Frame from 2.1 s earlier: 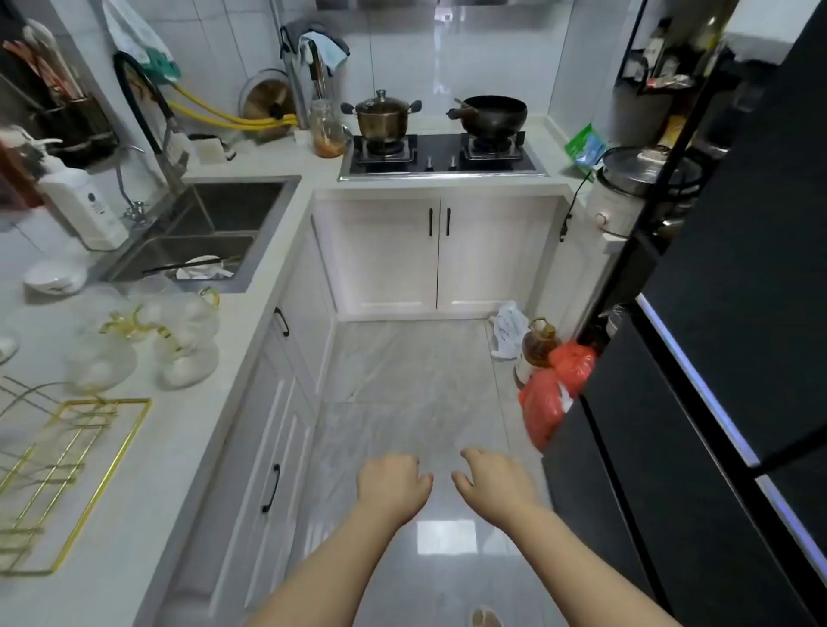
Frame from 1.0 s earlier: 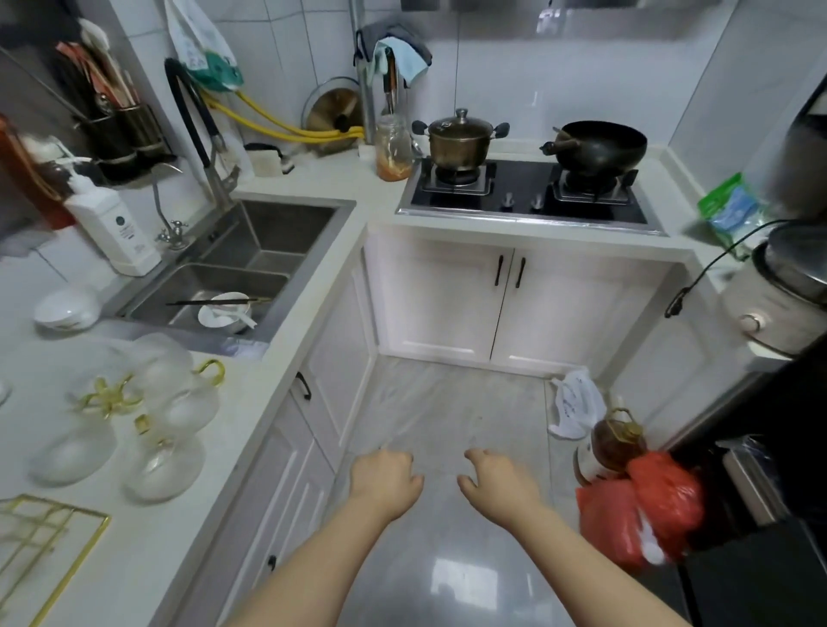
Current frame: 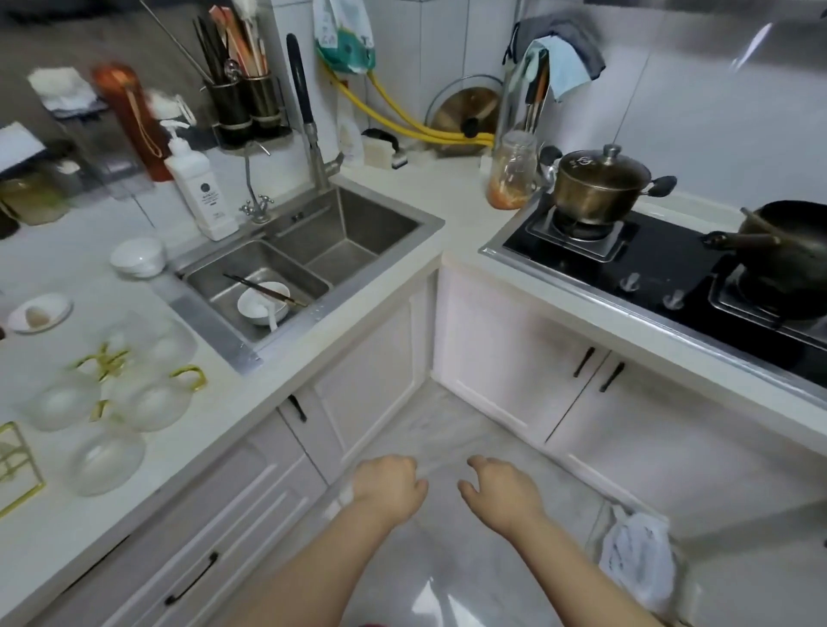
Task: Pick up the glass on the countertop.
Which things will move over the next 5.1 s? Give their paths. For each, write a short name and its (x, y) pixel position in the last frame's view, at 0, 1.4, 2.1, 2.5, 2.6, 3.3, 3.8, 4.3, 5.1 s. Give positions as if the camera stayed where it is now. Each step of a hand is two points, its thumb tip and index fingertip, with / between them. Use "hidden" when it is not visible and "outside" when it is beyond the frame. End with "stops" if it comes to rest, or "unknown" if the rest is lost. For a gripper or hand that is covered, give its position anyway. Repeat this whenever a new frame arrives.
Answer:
textured glass mug with gold handle: (152, 401) (152, 401) (152, 401) (152, 401) (152, 401) (152, 401) (152, 401) (145, 398) (197, 337)
left hand: (424, 474)/(409, 468) (429, 302)/(417, 307) (400, 268)/(395, 280) (367, 237)/(358, 246) (360, 233)/(351, 241) (309, 239)/(300, 246) (237, 308)/(212, 320) (185, 362)/(152, 370) (219, 304)/(147, 333)
right hand: (461, 474)/(471, 462) (451, 291)/(453, 289) (419, 251)/(416, 252) (388, 222)/(387, 222) (377, 219)/(379, 223) (319, 233)/(319, 235) (257, 290)/(236, 286) (198, 361)/(192, 366) (222, 292)/(214, 301)

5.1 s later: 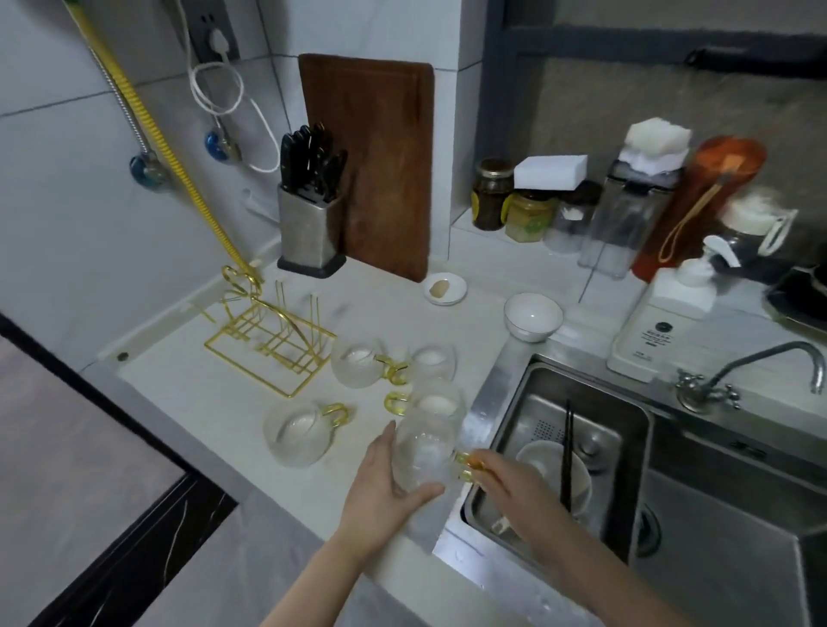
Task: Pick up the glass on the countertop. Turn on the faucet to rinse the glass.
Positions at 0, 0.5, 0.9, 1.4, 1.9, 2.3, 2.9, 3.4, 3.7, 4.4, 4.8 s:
textured glass mug with gold handle: (425, 452) (644, 505) outside outside outside outside outside outside outside outside outside
left hand: (447, 482)/(391, 416) (687, 574)/(648, 456) outside outside outside outside outside outside outside outside outside
right hand: (475, 468)/(461, 461) (720, 572)/(708, 545) outside outside outside outside outside outside outside outside outside

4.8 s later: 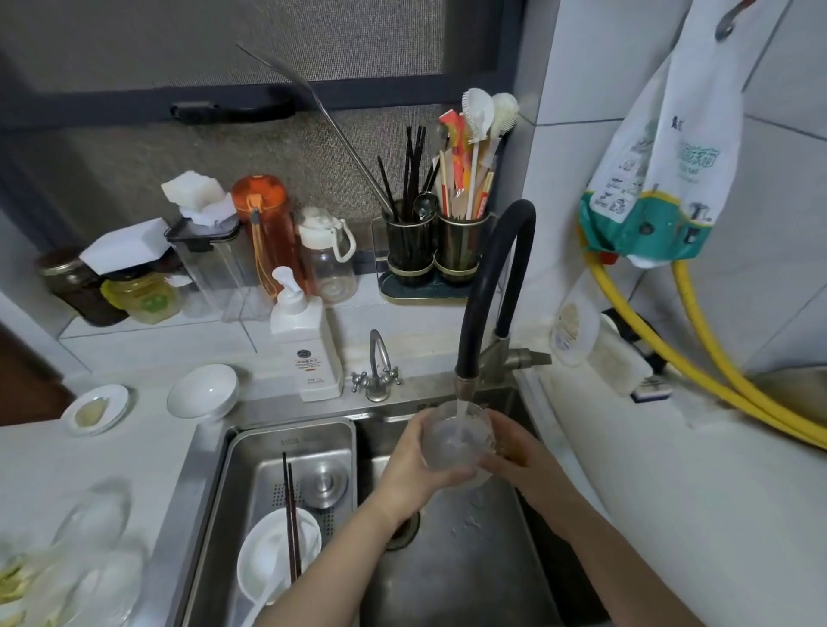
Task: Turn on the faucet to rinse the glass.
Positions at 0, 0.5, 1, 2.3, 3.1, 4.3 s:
textured glass mug with gold handle: (457, 443) (449, 459) (454, 456) (455, 453) (450, 457) (451, 449)
left hand: (471, 476)/(446, 414) (457, 479)/(438, 424) (462, 432)/(446, 440) (473, 489)/(440, 411) (459, 499)/(435, 426) (463, 469)/(434, 412)
right hand: (471, 455)/(470, 413) (465, 465)/(460, 433) (460, 432)/(461, 441) (472, 466)/(469, 433) (462, 479)/(460, 432) (466, 446)/(464, 418)

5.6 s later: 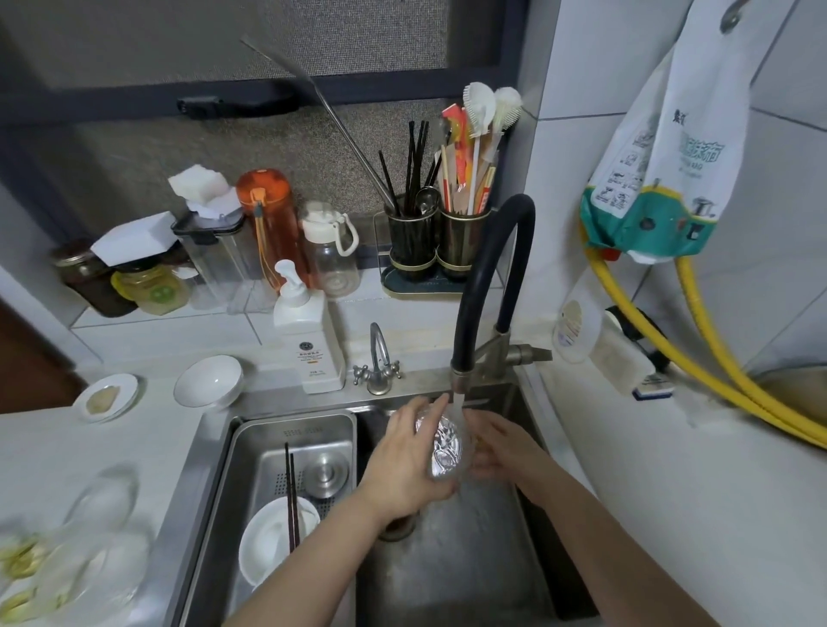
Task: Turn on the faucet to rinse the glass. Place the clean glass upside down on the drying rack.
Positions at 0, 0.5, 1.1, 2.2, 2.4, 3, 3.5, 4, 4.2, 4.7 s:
textured glass mug with gold handle: (445, 442) (464, 427) (470, 407) (454, 438) (457, 453) (442, 480) (422, 488) (334, 497) (218, 552) outside
left hand: (461, 479)/(444, 389) (488, 455)/(467, 394) (497, 422)/(468, 380) (477, 477)/(453, 388) (479, 498)/(459, 399) (464, 532)/(435, 412) (437, 540)/(397, 418) (340, 553)/(285, 471) outside/(155, 547) outside
right hand: (465, 413)/(455, 415) (488, 408)/(476, 393) (507, 365)/(536, 351) (499, 434)/(494, 421) (501, 453)/(497, 438) (468, 502)/(457, 447) (432, 557)/(415, 436) (320, 583)/(347, 438) (206, 601)/(226, 508) outside

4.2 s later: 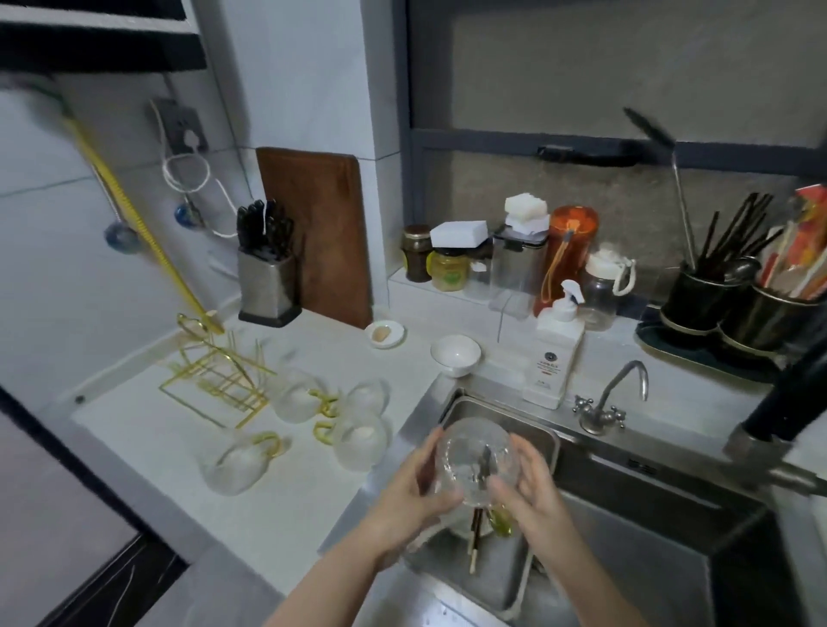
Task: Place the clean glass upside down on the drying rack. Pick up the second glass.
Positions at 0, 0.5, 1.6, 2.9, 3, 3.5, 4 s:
textured glass mug with gold handle: (477, 463) (217, 449) (109, 353) (152, 365) stops
left hand: (472, 502)/(447, 432) (197, 458)/(185, 410) (87, 338)/(90, 325) (128, 349)/(142, 340) (125, 346)/(139, 334) (175, 410)/(190, 379) (203, 477)/(242, 425)
right hand: (480, 484)/(500, 435) (190, 453)/(230, 415) (106, 354)/(120, 338) (132, 376)/(153, 359) (133, 383)/(158, 362) (209, 438)/(213, 411) (219, 481)/(249, 447)

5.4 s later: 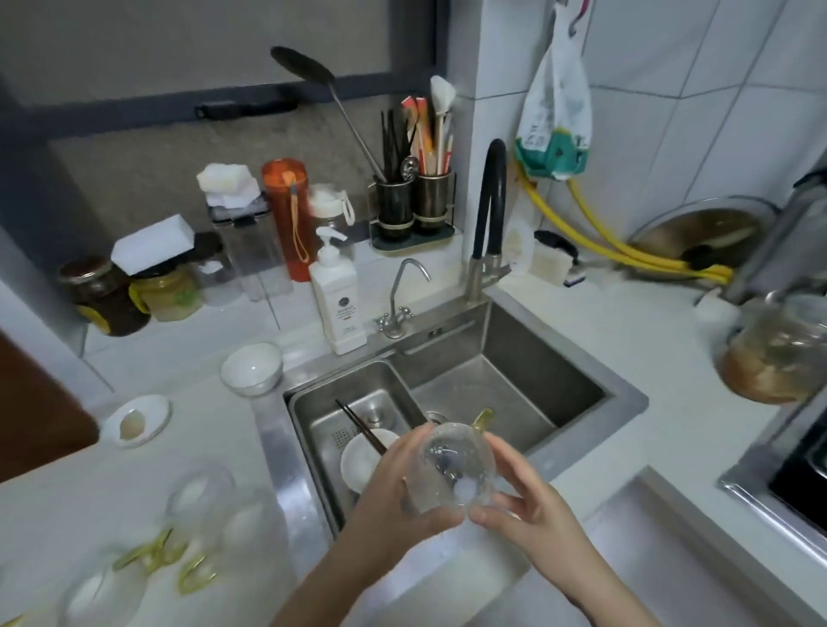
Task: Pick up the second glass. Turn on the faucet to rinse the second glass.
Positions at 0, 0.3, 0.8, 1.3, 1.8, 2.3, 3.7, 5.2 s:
textured glass mug with gold handle: (451, 471) (548, 411) (509, 337) (489, 313) (494, 296) (495, 299) (493, 303) (487, 319)
left hand: (471, 515)/(444, 427) (578, 431)/(544, 382) (533, 348)/(482, 318) (516, 317)/(487, 299) (515, 299)/(491, 279) (513, 304)/(486, 281) (515, 310)/(489, 287) (491, 305)/(471, 307)
right hand: (468, 516)/(478, 438) (563, 439)/(560, 389) (526, 337)/(518, 317) (517, 301)/(512, 294) (503, 265)/(509, 261) (504, 271)/(502, 279) (508, 281)/(511, 278) (495, 326)/(489, 308)

